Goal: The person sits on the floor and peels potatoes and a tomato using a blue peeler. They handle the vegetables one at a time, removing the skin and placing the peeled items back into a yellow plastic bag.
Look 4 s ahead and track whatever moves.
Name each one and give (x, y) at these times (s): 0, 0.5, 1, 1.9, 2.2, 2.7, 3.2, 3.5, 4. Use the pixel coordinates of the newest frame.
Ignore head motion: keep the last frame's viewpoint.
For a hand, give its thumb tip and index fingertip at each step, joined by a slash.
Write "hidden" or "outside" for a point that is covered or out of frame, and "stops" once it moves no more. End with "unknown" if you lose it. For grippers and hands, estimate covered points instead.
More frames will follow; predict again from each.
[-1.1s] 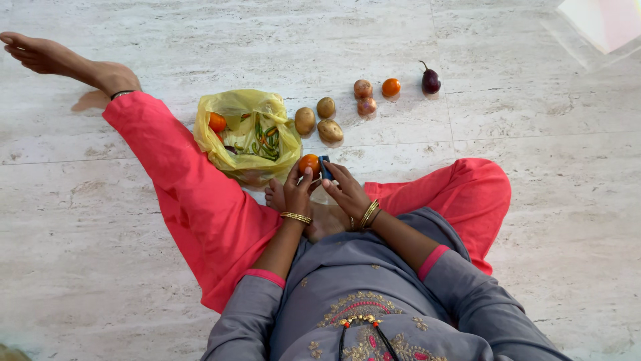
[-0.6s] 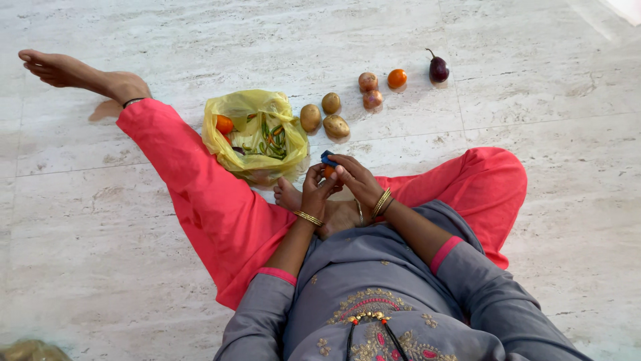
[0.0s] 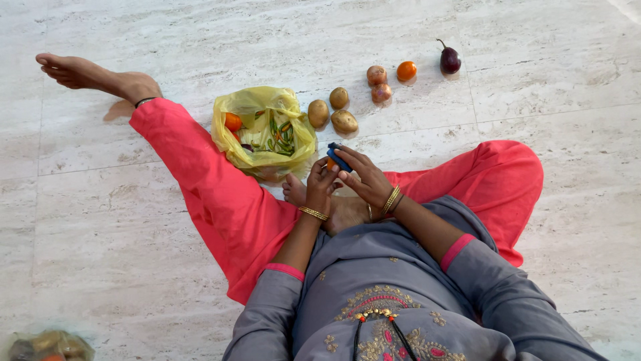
orange-red tomato: (335, 163) (321, 161) (333, 171) (338, 169) (321, 165) (332, 174) (323, 170) (335, 177) hidden
left hand: (334, 166)/(331, 157) (317, 164)/(311, 153) (340, 175)/(334, 164) (339, 173)/(332, 162) (322, 166)/(317, 155) (333, 174)/(328, 165) (322, 170)/(320, 163) (341, 179)/(337, 170) (321, 171)/(317, 159)
right hand: (342, 175)/(338, 150) (339, 176)/(335, 154) (343, 171)/(335, 160) (347, 166)/(339, 155) (343, 176)/(335, 159) (347, 166)/(334, 159) (337, 185)/(334, 158) (344, 176)/(337, 162) (335, 190)/(329, 162)

